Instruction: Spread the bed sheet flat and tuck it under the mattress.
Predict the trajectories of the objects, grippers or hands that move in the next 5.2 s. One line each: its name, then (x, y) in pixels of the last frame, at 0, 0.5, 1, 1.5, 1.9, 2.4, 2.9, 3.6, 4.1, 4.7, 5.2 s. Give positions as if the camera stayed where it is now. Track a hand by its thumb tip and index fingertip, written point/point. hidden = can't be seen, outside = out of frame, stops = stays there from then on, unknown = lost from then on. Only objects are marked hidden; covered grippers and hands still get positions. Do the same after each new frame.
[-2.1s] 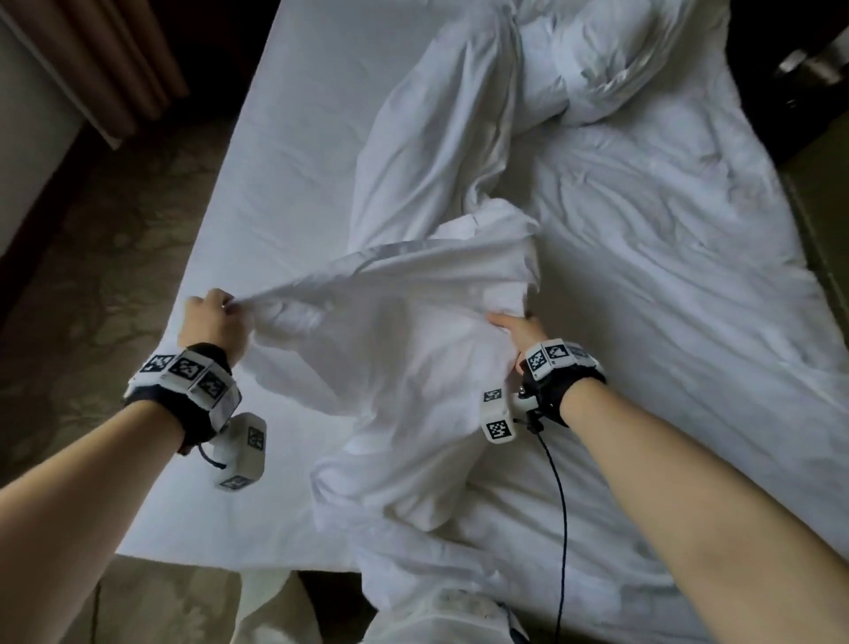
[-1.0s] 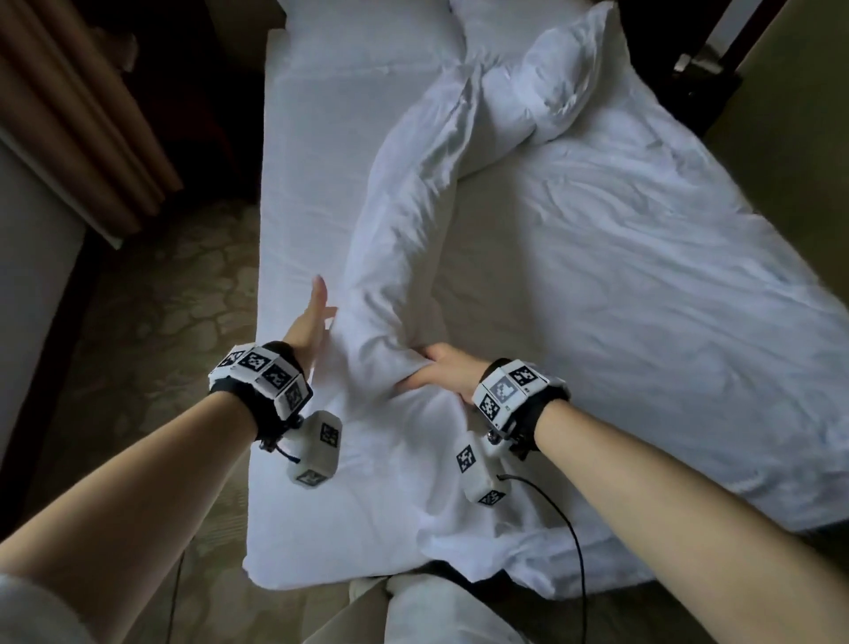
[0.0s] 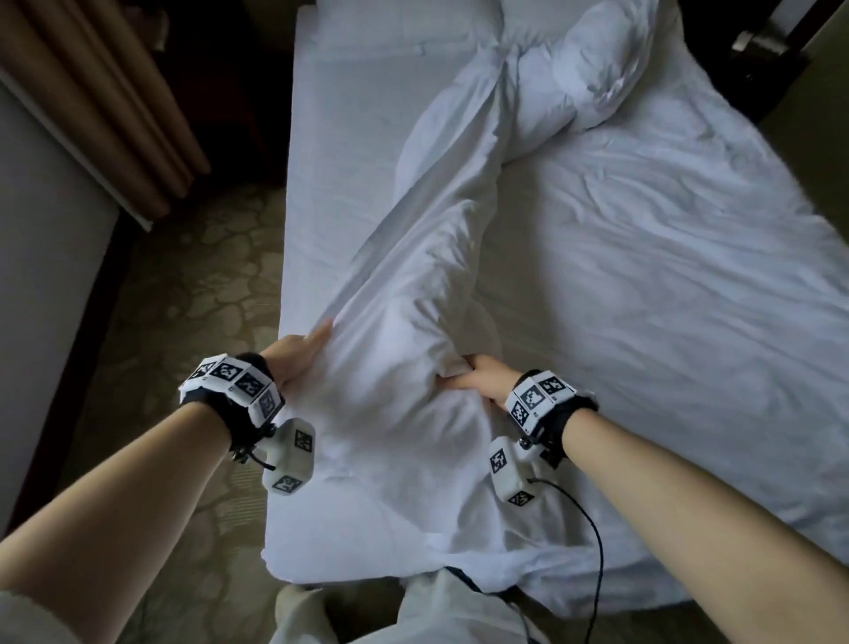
white top bed sheet: (557, 299) (551, 330) (519, 410) (470, 497) (428, 523) (293, 451) (291, 437) (291, 437) (275, 411) (41, 468) (590, 328)
left hand: (342, 315)/(324, 360) (304, 389)/(305, 403) (264, 464)/(256, 532) (184, 538)/(159, 567) (168, 560)/(139, 588) (74, 474)/(88, 468) (155, 439)/(165, 389) (287, 416)/(264, 412) (229, 408)/(204, 418) (66, 425)/(12, 445) (17, 460)/outside
right hand: (435, 384)/(436, 370) (431, 420)/(454, 436) (367, 539)/(364, 528) outside outside outside outside (326, 580)/(311, 602) (283, 609)/(262, 620) outside outside

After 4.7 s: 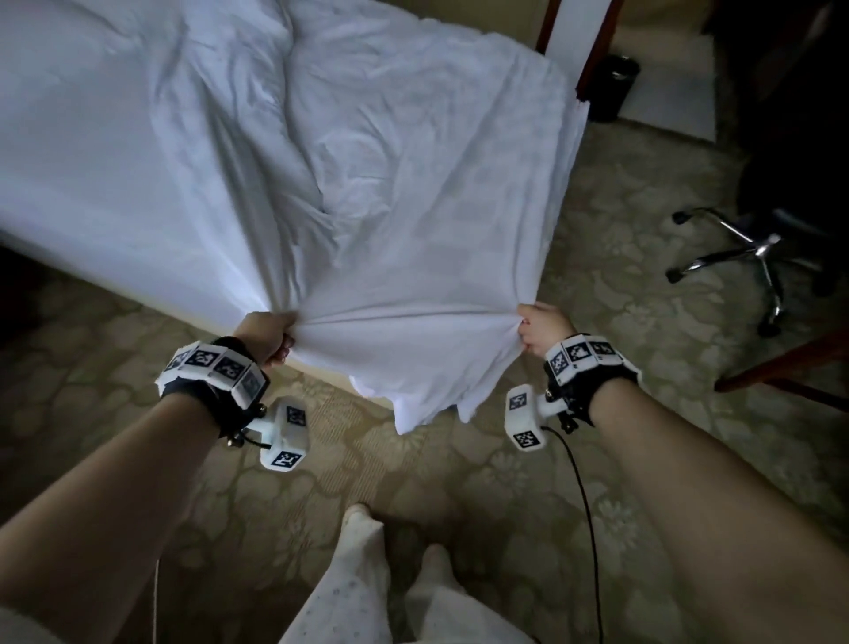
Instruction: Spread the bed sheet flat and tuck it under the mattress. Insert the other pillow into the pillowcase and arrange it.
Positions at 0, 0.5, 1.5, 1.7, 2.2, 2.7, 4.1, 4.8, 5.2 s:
white top bed sheet: (378, 173) (400, 174) (400, 174) (400, 174) (400, 174) (400, 174) (211, 48) (175, 6) outside
left hand: (295, 311)/(290, 333) (274, 410)/(272, 435) (91, 236)/(106, 261) (61, 197)/(74, 218) outside outside (56, 63)/(52, 63) (71, 35)/(70, 51) (65, 49)/(70, 67)
right hand: (519, 312)/(519, 316) (513, 361)/(518, 385) (274, 208)/(269, 214) (248, 175)/(244, 181) (166, 118)/(162, 123) (96, 81)/(99, 96) (163, 75)/(181, 67) (91, 66)/(95, 78) (57, 57)/(63, 71)

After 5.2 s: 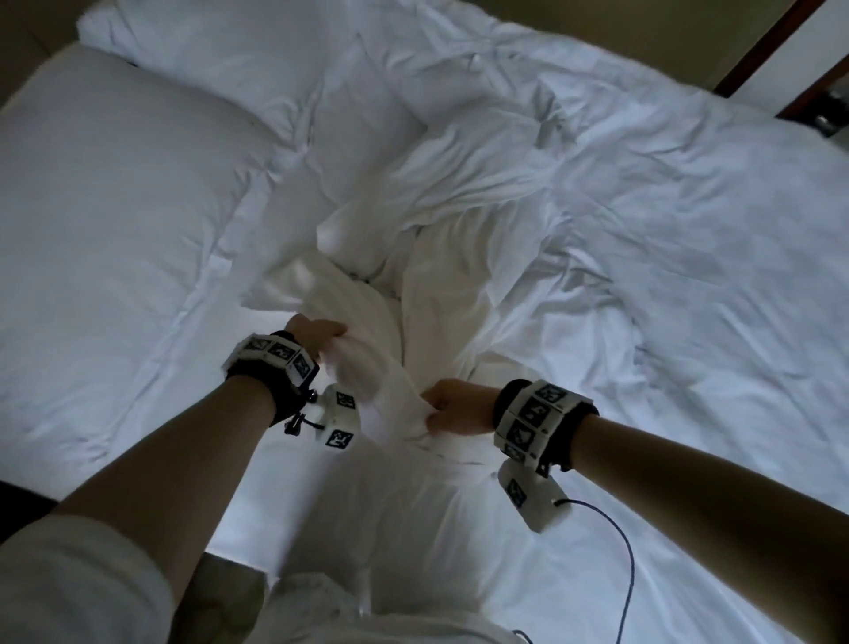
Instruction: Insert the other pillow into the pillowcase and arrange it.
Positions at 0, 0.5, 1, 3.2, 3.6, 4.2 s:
white top bed sheet: (624, 279) (572, 288) (481, 358) (167, 414) (158, 369) outside
left hand: (349, 321)/(333, 327) (238, 450)/(237, 381) (40, 411)/(59, 443) outside unknown
right hand: (428, 425)/(417, 428) (336, 378)/(309, 317) (242, 415)/(220, 420) (2, 353)/outside outside outside

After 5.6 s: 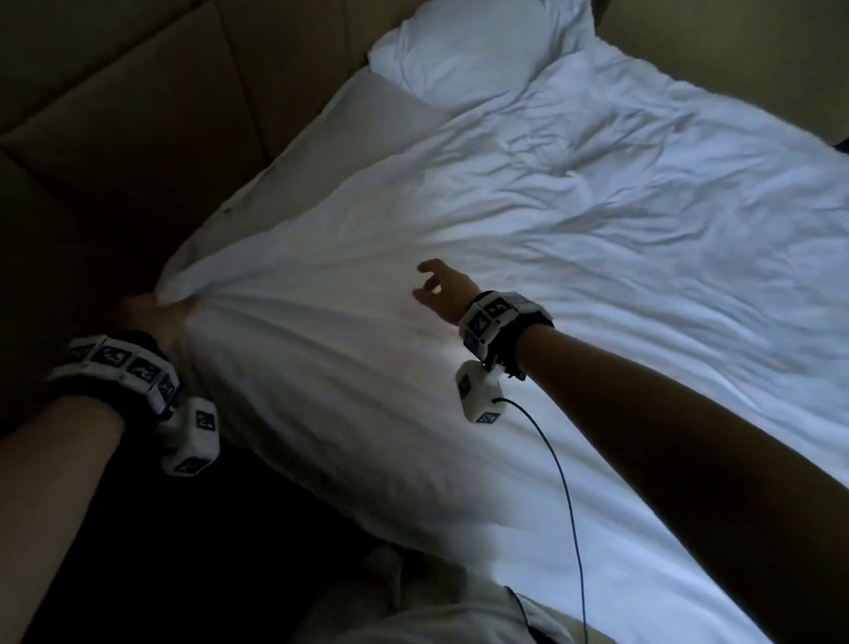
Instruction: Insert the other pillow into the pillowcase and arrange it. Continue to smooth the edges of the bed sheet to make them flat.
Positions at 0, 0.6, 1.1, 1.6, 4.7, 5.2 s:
white top bed sheet: (584, 272) (647, 312) (647, 312) (647, 312) outside outside
left hand: (191, 302)/(170, 307) (329, 313)/(311, 316) (403, 346)/(368, 342) (427, 413)/(391, 404) outside outside
right hand: (415, 290)/(421, 269) (536, 361)/(537, 343) (668, 413)/(660, 394) (764, 539)/(752, 506) outside outside

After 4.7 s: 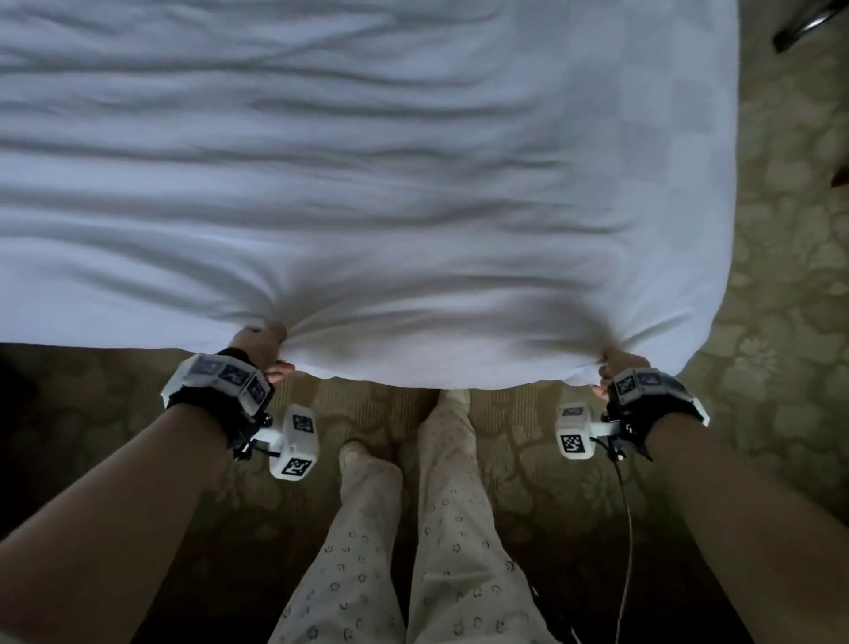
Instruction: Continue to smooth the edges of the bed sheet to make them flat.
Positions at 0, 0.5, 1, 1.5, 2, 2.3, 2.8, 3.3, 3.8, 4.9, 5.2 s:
white top bed sheet: (358, 146) (257, 66) (329, 104) (329, 104) (329, 104) (329, 104) (527, 219) (596, 191) (280, 7) stops
left hand: (286, 330)/(290, 344) (270, 386)/(273, 413) (310, 442)/(290, 471) (502, 325)/(468, 339) (700, 307)/(660, 313) (619, 346)/(598, 351) (614, 350)/(555, 343) (682, 332)/(664, 337) (821, 302)/(782, 311) outside outside
right hand: (606, 352)/(607, 353) (704, 376)/(718, 383) (732, 428)/(738, 448) (847, 384)/outside outside (777, 306)/(786, 294) (700, 295)/(711, 276) (778, 283)/(807, 295) outside outside outside

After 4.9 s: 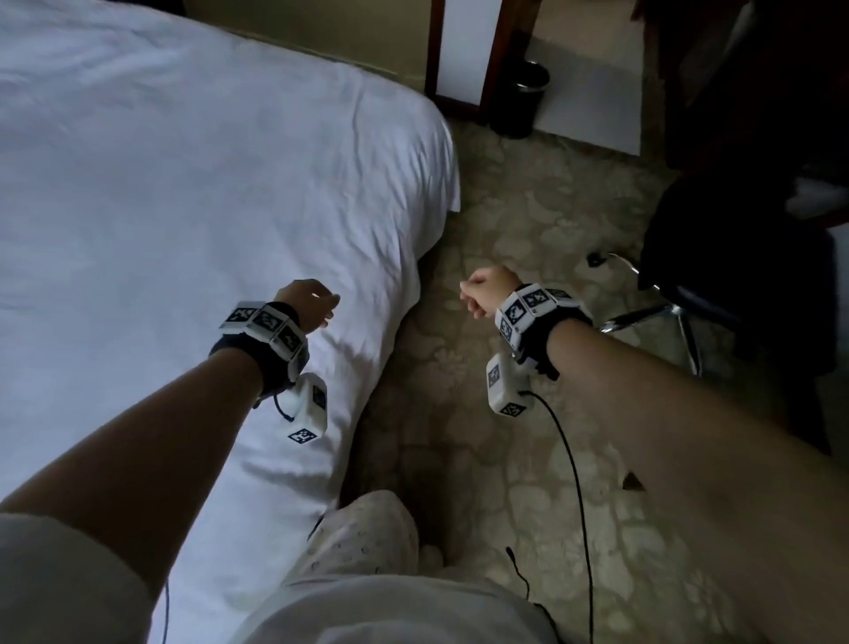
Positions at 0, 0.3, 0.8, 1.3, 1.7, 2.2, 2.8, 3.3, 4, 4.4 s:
white top bed sheet: (172, 226) (172, 226) (172, 226) (172, 226) (172, 226) (172, 226) (350, 95) outside (193, 203) (193, 203)
left hand: (337, 293)/(332, 300) (377, 197)/(376, 204) (419, 96)/(420, 99) (393, 97)/(393, 102) (383, 101)/(385, 104) (433, 133)/(444, 154) (441, 129)/(447, 117) (453, 64)/(461, 49) (451, 35)/(462, 56) outside
right hand: (465, 281)/(467, 300) (494, 186)/(496, 196) (514, 81)/(519, 90) (447, 37)/(452, 45) (406, 48)/(409, 54) (386, 80)/(383, 84) (390, 78)/(399, 70) (396, 20)/(404, 10) outside outside

